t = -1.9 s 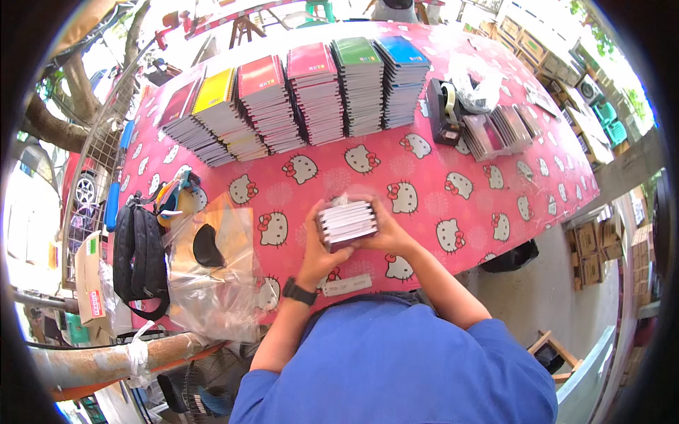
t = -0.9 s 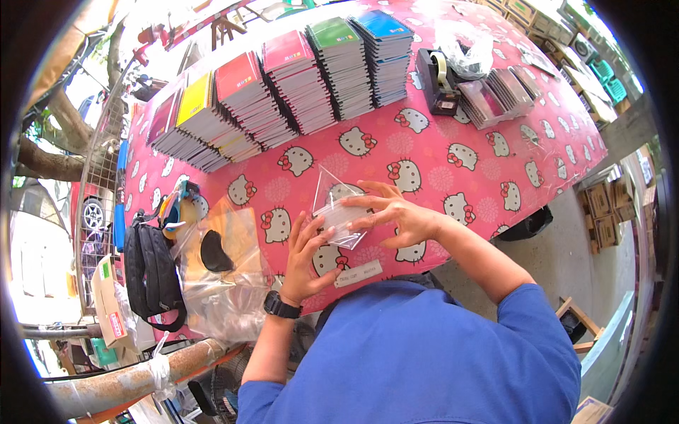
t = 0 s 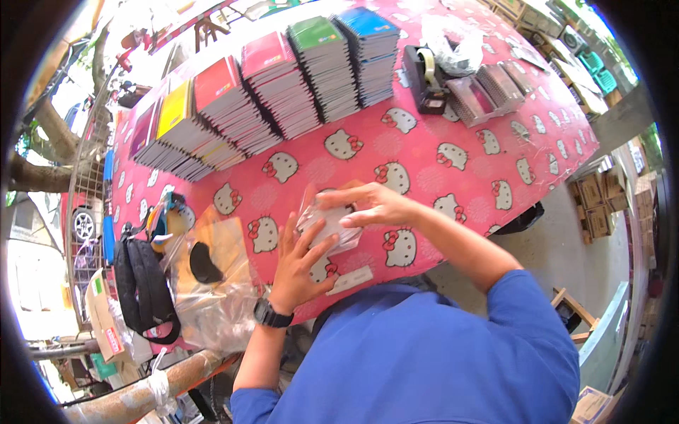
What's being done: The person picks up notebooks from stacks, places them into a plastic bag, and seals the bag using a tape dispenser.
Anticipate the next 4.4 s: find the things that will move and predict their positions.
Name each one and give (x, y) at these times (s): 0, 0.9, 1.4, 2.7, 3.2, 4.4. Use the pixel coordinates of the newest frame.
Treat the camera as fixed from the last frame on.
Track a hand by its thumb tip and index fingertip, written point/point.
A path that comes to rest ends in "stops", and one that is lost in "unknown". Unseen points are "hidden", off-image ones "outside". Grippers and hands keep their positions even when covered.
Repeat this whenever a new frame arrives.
plastic-wrapped notebook bundle: (331, 227) (335, 227) (332, 227) (328, 229) (332, 239) (326, 240)
left hand: (332, 276)/(336, 238) (341, 272)/(340, 241) (334, 276)/(339, 237) (339, 247)/(331, 224) (320, 227)/(300, 203) (354, 271)/(343, 239)
right hand: (346, 231)/(321, 207) (441, 102)/(442, 107) (315, 217)/(336, 210) (349, 257)/(331, 219) (330, 234)/(337, 215) (445, 103)/(447, 109)

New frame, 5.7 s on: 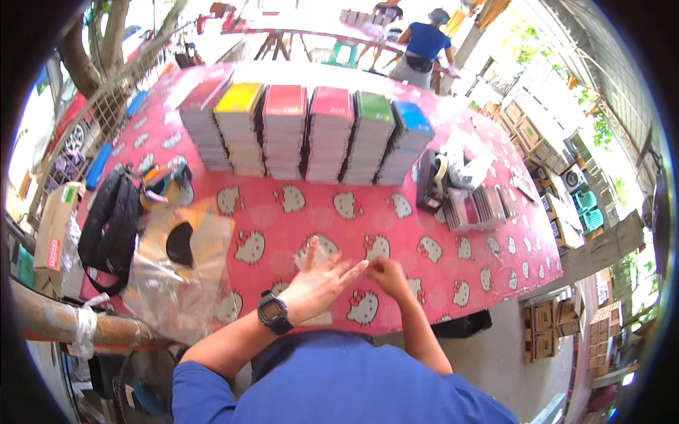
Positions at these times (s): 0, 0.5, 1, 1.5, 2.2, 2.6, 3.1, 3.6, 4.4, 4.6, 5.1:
left hand: (334, 294)/(368, 259) (333, 296)/(326, 255) (321, 298)/(287, 232) (321, 234)/(331, 207) (286, 308)/(304, 283) (292, 309)/(318, 284) (292, 316)/(314, 281) (309, 313)/(329, 284) (306, 317)/(323, 292) (307, 317)/(326, 286) (308, 315)/(330, 282)
right hand: (366, 270)/(370, 266) (337, 288)/(349, 257) (340, 302)/(349, 245) (373, 235)/(375, 234) (355, 305)/(330, 290) (356, 314)/(324, 293) (353, 316)/(321, 295) (340, 253)/(330, 238) (444, 201)/(442, 207) (418, 206)/(418, 211) (322, 267)/(343, 262)

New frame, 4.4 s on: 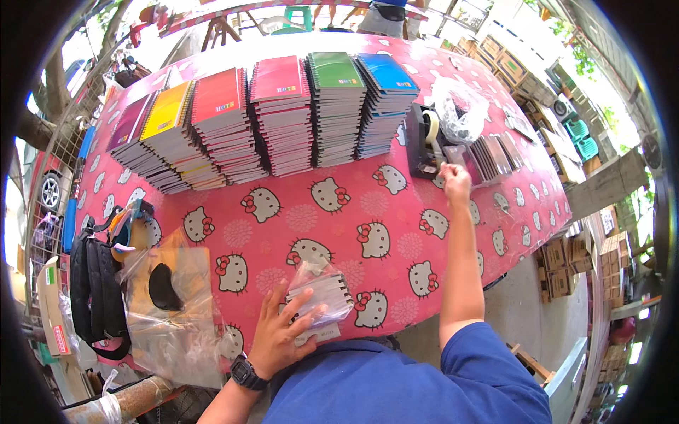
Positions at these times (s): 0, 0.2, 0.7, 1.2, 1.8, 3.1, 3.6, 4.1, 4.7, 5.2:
left hand: (310, 339)/(321, 313) (311, 339)/(323, 308) (311, 340)/(325, 304) (327, 315)/(324, 303) (311, 285)/(300, 261) (312, 276)/(290, 240) (333, 331)/(325, 294) (333, 329)/(328, 295) (337, 331)/(334, 292) (334, 332)/(335, 274)
right hand: (442, 162)/(440, 168) (413, 173)/(414, 179) (312, 292)/(335, 276) (329, 317)/(325, 306) (324, 278)/(319, 265) (314, 282)/(326, 265) (363, 208)/(360, 203) (437, 145)/(437, 148) (324, 282)/(341, 270) (325, 262)/(331, 255)

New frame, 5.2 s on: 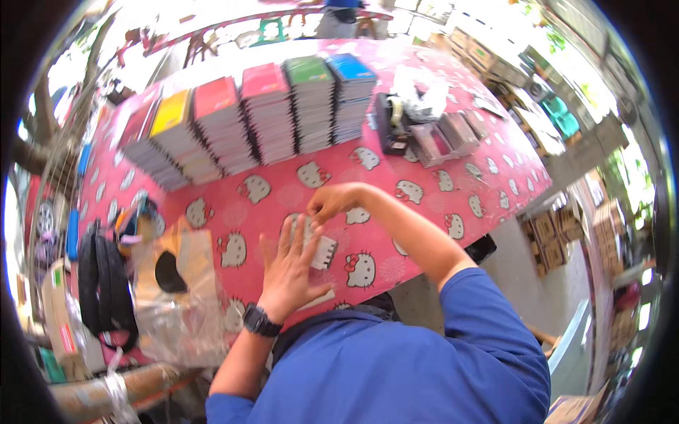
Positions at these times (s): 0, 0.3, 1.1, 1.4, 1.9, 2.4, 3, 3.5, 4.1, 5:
plastic-wrapped notebook bundle: (312, 246) (301, 251) (427, 132) (426, 136) (422, 140) (431, 139) stops
black curved weight: (169, 273) (169, 273) (169, 273) (169, 273) (169, 273) (169, 273) (169, 262) (132, 330) (169, 305) (180, 314)
clear plastic bag: hidden hidden hidden hidden hidden hidden hidden (200, 290) (327, 127) (301, 229)
left hand: (327, 289)/(321, 230) (294, 271)/(311, 230) (438, 159)/(420, 150) (426, 142)/(402, 142) (418, 141)/(403, 140) (419, 163)/(411, 157) (180, 267)/(158, 266) (146, 325)/(125, 333) (179, 289)/(147, 288) (286, 260)/(267, 238)
right hand: (313, 230)/(318, 226) (307, 242)/(314, 243) (423, 144)/(438, 125) (486, 123)/(487, 122) (475, 138)/(467, 138) (491, 133)/(490, 127) (250, 288)/(242, 287) (212, 292)/(219, 298) (350, 182)/(347, 182) (334, 227)/(335, 196)

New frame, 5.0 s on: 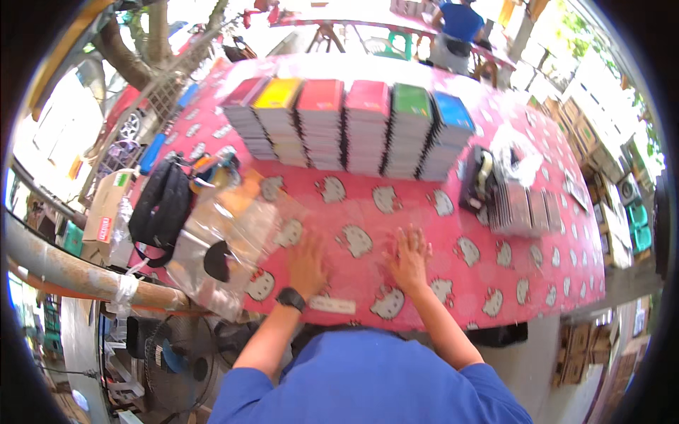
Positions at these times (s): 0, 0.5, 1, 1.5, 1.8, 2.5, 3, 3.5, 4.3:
clear plastic bag: (359, 242) (331, 247) (326, 247) (339, 241) stops
purple spiral notebooks: (244, 92) (244, 92) (240, 96) (243, 95) (241, 95) (341, 247) (348, 261) (341, 275) hidden
yellow spiral notebooks: (278, 93) (278, 93) (278, 93) (278, 93) (278, 93) (278, 93) (278, 97) (339, 220) (346, 258)
left hand: (331, 262)/(323, 236) (334, 286)/(335, 273) (350, 285)/(355, 271) (346, 280)/(349, 266) (346, 279)/(349, 264) (343, 250)/(350, 249) (344, 259)/(340, 252) (324, 234)/(335, 236) (344, 252)/(341, 250)
right hand: (386, 253)/(399, 226) (242, 114)/(244, 103) (238, 112)/(240, 107) (233, 114)/(235, 112) (235, 111)/(239, 111) (353, 230)/(354, 225) (291, 112)/(292, 110) (357, 195)/(355, 197) (336, 115)/(333, 112)

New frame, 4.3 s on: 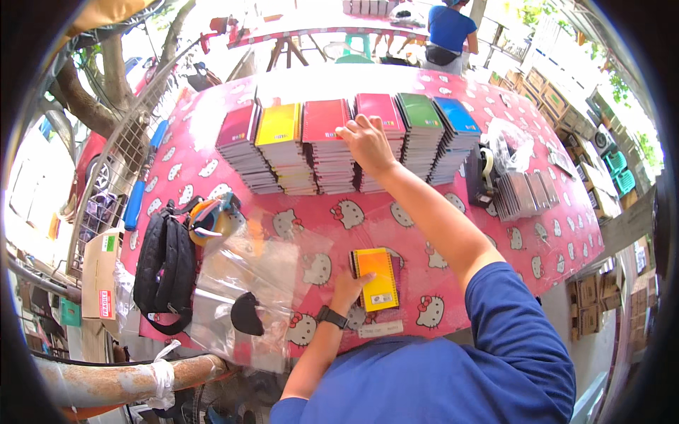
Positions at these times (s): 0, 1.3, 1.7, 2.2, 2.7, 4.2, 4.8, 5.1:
red spiral notebooks: (325, 120) (376, 279) (380, 309) (381, 311) hidden hidden hidden hidden
pink spiral notebooks: (380, 110) (373, 117) (384, 274) (372, 276) (346, 262) hidden hidden hidden
green spiral notebook: (420, 110) (420, 110) (420, 110) (410, 116) (372, 277) hidden hidden hidden
blue spiral notebook: (456, 114) (456, 114) (456, 114) (456, 114) (456, 114) (425, 202) (432, 219) (430, 228)
left hand: (373, 274)/(367, 271) (366, 269)/(361, 264) (363, 265)/(363, 261) (363, 274)/(358, 264) (366, 274)/(357, 255) (393, 271)/(360, 252) (322, 387)/(323, 386) (344, 372)/(346, 370)
right hand: (347, 137)/(342, 134) (387, 137)/(383, 128) (391, 246)/(393, 242) (430, 125)/(432, 122) (405, 171)/(410, 152) (434, 203)/(425, 202) (401, 242)/(388, 253) (401, 246)/(388, 257)

